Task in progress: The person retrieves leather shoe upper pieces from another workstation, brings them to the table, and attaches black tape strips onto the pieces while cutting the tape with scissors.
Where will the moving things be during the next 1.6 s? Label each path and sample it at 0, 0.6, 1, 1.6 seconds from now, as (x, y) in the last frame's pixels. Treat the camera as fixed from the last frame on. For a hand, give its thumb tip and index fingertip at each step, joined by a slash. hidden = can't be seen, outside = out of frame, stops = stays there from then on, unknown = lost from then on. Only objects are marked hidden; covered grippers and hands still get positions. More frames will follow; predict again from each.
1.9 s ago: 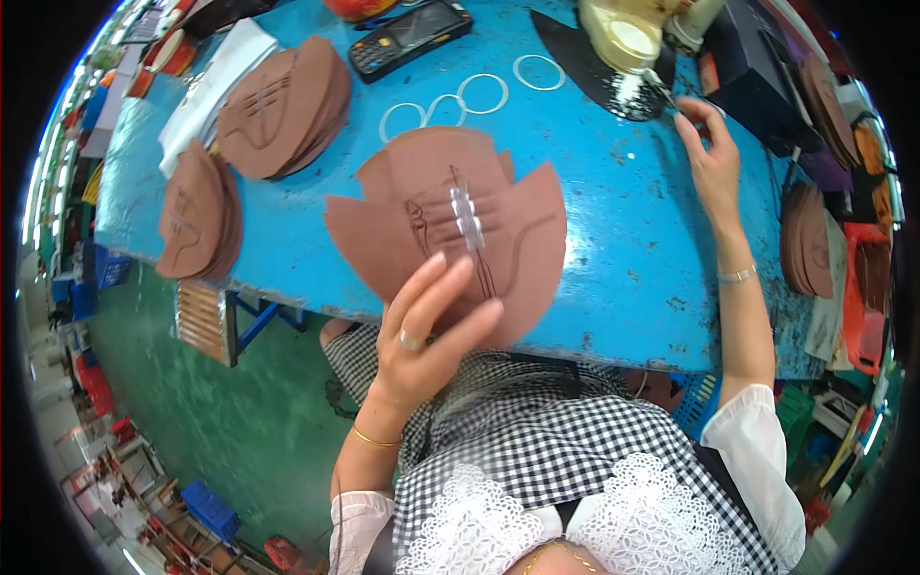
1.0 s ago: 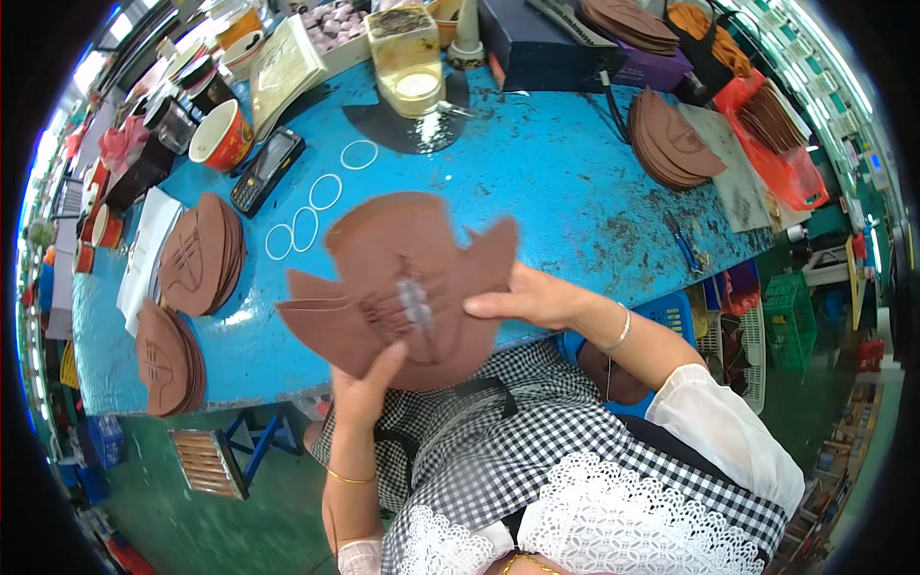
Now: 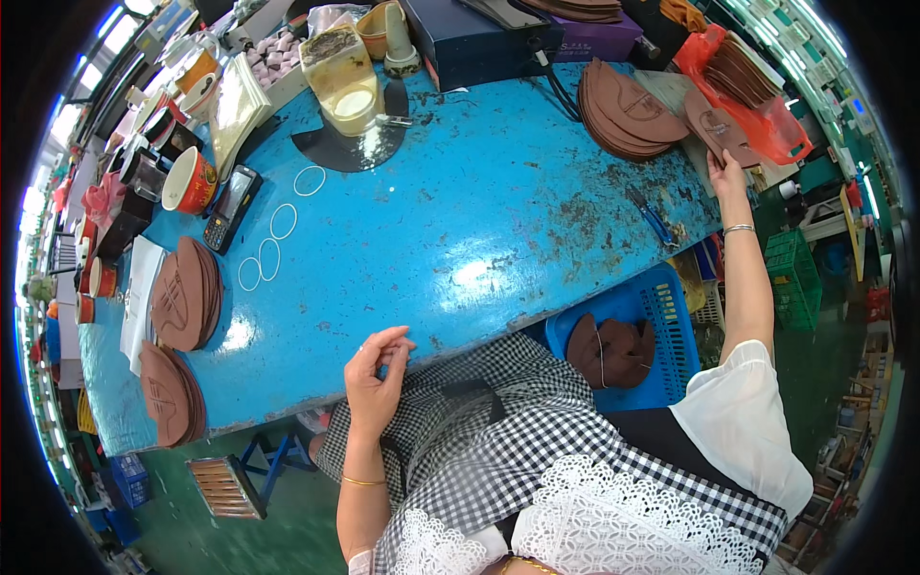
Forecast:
brown leather shoe upper: (717, 128) (653, 102) (625, 98) hidden
left hand: (403, 346)/(404, 330) (408, 370)/(410, 358) (358, 423)/(351, 411) (378, 437)/(371, 429)
right hand: (724, 146)/(721, 141) (675, 116)/(668, 110) (637, 133)/(636, 118) (244, 390)/(233, 390)

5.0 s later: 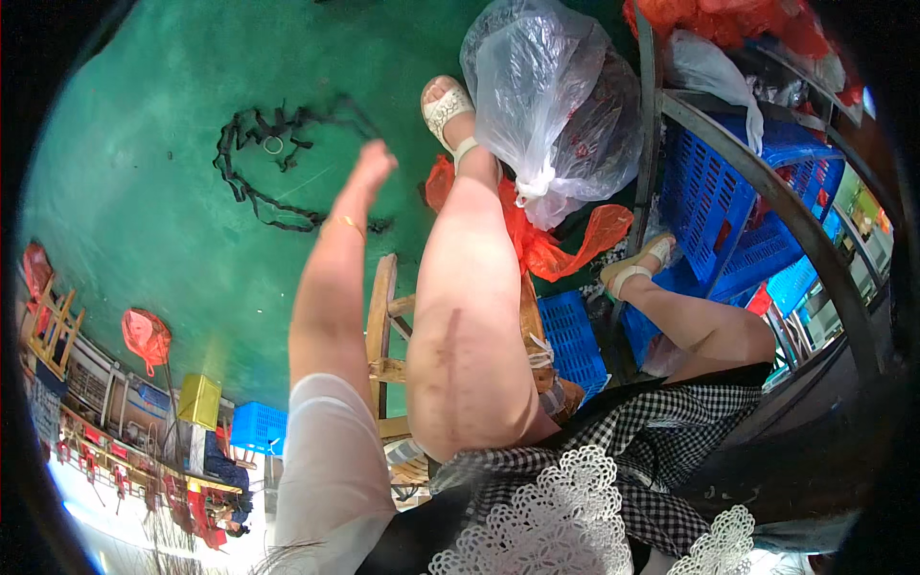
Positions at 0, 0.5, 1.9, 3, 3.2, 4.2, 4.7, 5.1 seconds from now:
long black tape strip: (295, 126) (270, 217) (659, 568) (656, 555) (661, 546) (675, 494) stops
stack of brown leather uppers: hidden hidden (716, 501) (716, 501) (716, 501) (727, 467) (726, 463) (731, 460)
left hand: (393, 158)/(383, 143) (372, 289)/(348, 249) outside (650, 557)/(652, 553) (655, 548)/(656, 545) (675, 486)/(677, 493) stops
right hand: (613, 273)/(622, 259) (766, 512)/(795, 501) (688, 568)/(690, 563) (663, 556)/(662, 552) (669, 547)/(666, 543) (713, 476)/(710, 465) (716, 473)/(713, 464) (723, 471)/(722, 464)

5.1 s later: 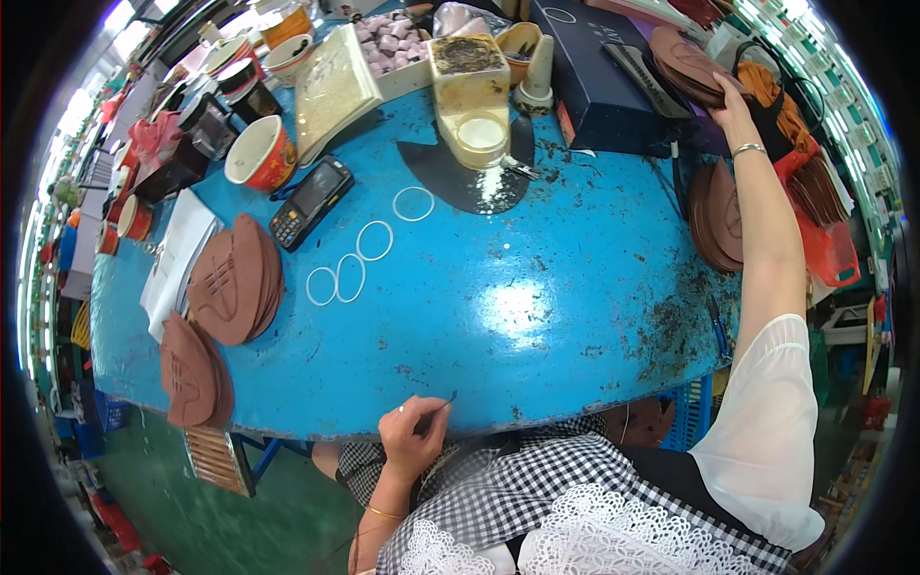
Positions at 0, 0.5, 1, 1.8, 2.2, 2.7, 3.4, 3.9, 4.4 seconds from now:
long black tape strip: (428, 418) (489, 400) (434, 422) (423, 375) (410, 421) (422, 410) stops
stack of brown leather uppers: (689, 66) (688, 106) (477, 380) (517, 366) stops
blue-handled thread snips: (717, 325) (717, 325) (717, 325) (717, 325) (722, 314) (640, 304) (572, 362) (551, 370) (547, 341)
left hand: (444, 403)/(440, 406) (484, 405)/(478, 405) (435, 427)/(427, 432) (449, 311)/(449, 308) (475, 370)/(462, 368) (516, 381)/(512, 372) (516, 377)/(511, 371) (505, 351)/(489, 337) (495, 348)/(488, 343)
right hand: (716, 67)/(717, 71) (740, 142)/(731, 124) (541, 426)/(539, 323) (567, 396)/(561, 356) (726, 314)/(735, 305) (647, 313)/(646, 309) (580, 366)/(577, 354) (562, 371)/(562, 362) (551, 348)/(559, 331)

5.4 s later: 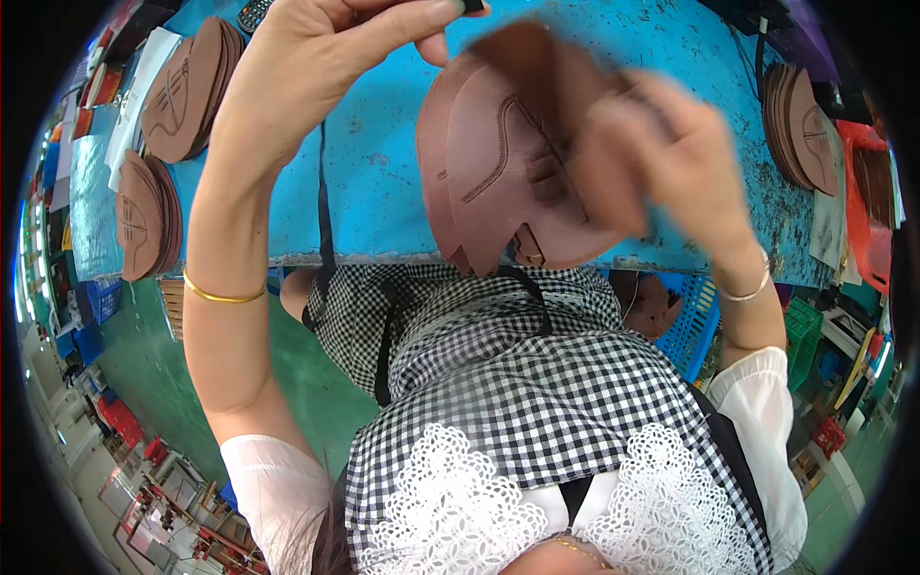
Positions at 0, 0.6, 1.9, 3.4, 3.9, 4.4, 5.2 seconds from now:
long black tape strip: (323, 194) (392, 216) (392, 215) (383, 195) (383, 198) (387, 199) (358, 202)
blue-handled thread snips: (644, 101) (759, 152) (584, 121) (569, 151) (552, 109) (558, 94) (765, 153)
brown leather shoe upper: (561, 122) (691, 151) (691, 151) hidden hidden hidden hidden
brown leather shoe upper: hidden hidden hidden (522, 168) (522, 168) (522, 168) (701, 148)
left hand: (445, 24)/(448, 32) (561, 174)/(549, 168) (530, 133)/(525, 118) (524, 131)/(498, 107) (516, 122)/(497, 115) (514, 110)/(497, 104) (542, 140)/(533, 134)
right hand: (622, 125)/(602, 99) (752, 160)/(748, 144) (596, 148)/(608, 123) (602, 176)/(601, 160) (584, 141)/(588, 121) (588, 123)/(602, 101) (762, 158)/(749, 141)

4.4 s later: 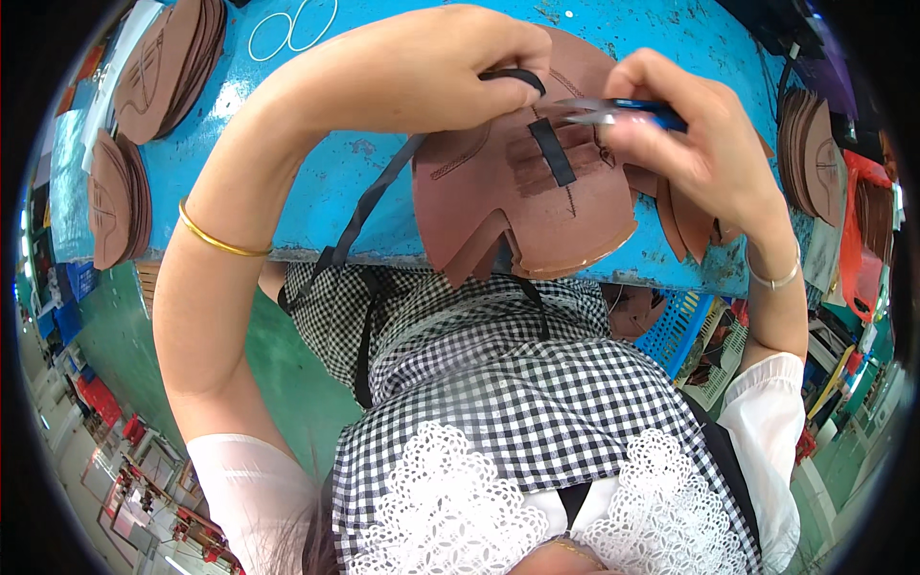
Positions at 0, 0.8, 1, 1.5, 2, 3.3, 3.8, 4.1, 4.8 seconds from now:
long black tape strip: (371, 198) (337, 210) (352, 214) (359, 211) (362, 210) (299, 203) (357, 207) stops
blue-handled thread snips: (611, 112) (774, 172) (792, 183) (600, 188) (585, 170) hidden (797, 176) (687, 133) (577, 197)
brown leather shoe upper: (525, 170) (709, 155) (699, 159) (699, 159) (699, 159) hidden hidden hidden hidden
brown leather shoe upper: hidden (528, 194) (528, 194) (528, 194) (528, 194) (714, 127) (705, 141) stops
left hand: (522, 103)/(502, 94) (558, 146)/(547, 137) (543, 179)/(535, 170) (529, 174)/(527, 165) (526, 140)/(517, 113) outside (519, 170)/(514, 158) (519, 188)/(516, 178) (506, 134)/(499, 111)
right hand: (606, 128)/(623, 104) (772, 175)/(758, 154) (780, 180)/(772, 167) (613, 196)/(612, 182) (597, 173)/(604, 154) (778, 158)/(755, 120) (789, 176)/(779, 158) (682, 141)/(672, 123) (602, 189)/(610, 177)

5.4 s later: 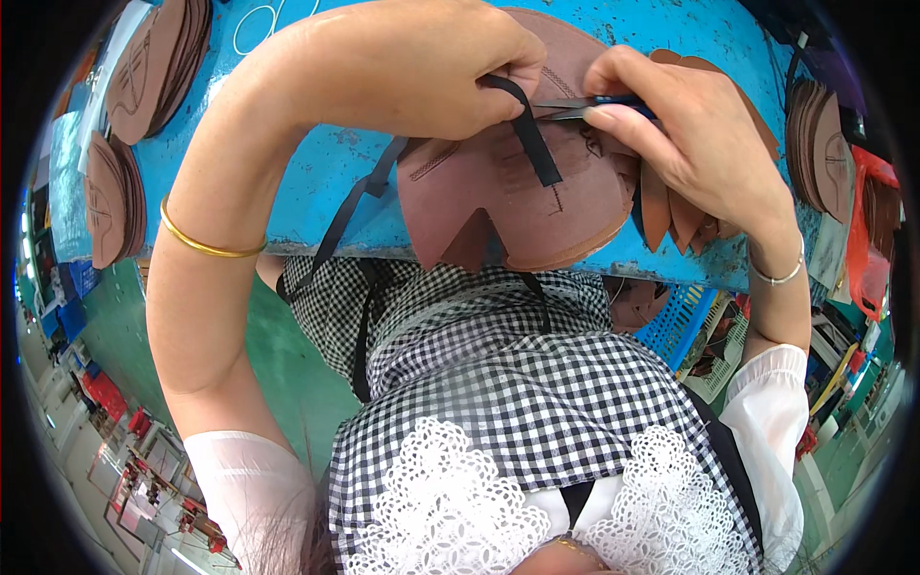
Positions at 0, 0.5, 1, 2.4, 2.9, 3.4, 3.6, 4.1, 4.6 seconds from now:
long black tape strip: (362, 190) (353, 166) (306, 135) (336, 181) (329, 158) (293, 117) (322, 174) (326, 230) (363, 193)
blue-handled thread snips: (589, 106) (506, 187) hidden (603, 98) (546, 159) (634, 165) (654, 167) (716, 179) (582, 161)
brown leather shoe upper: (517, 155) (517, 155) (750, 121) (710, 147) (710, 147) hidden hidden hidden hidden
brown leather shoe upper: hidden hidden (515, 148) (515, 148) (515, 148) (731, 116) (724, 139) (709, 134) (709, 134)
left hand: (497, 109)/(490, 96) (514, 7)/(506, 15) outside (518, 103)/(496, 97) (498, 6)/(491, 14) outside (528, 56)/(505, 59) (534, 159)/(522, 131) (511, 124)/(490, 108)
right hand: (600, 111)/(612, 92) (560, 189)/(541, 144) (811, 164)/(791, 119) (605, 112)/(609, 92) (581, 169)/(559, 116) (779, 135)/(759, 100) (784, 166)/(764, 145) (700, 176)/(701, 155) (600, 162)/(607, 148)

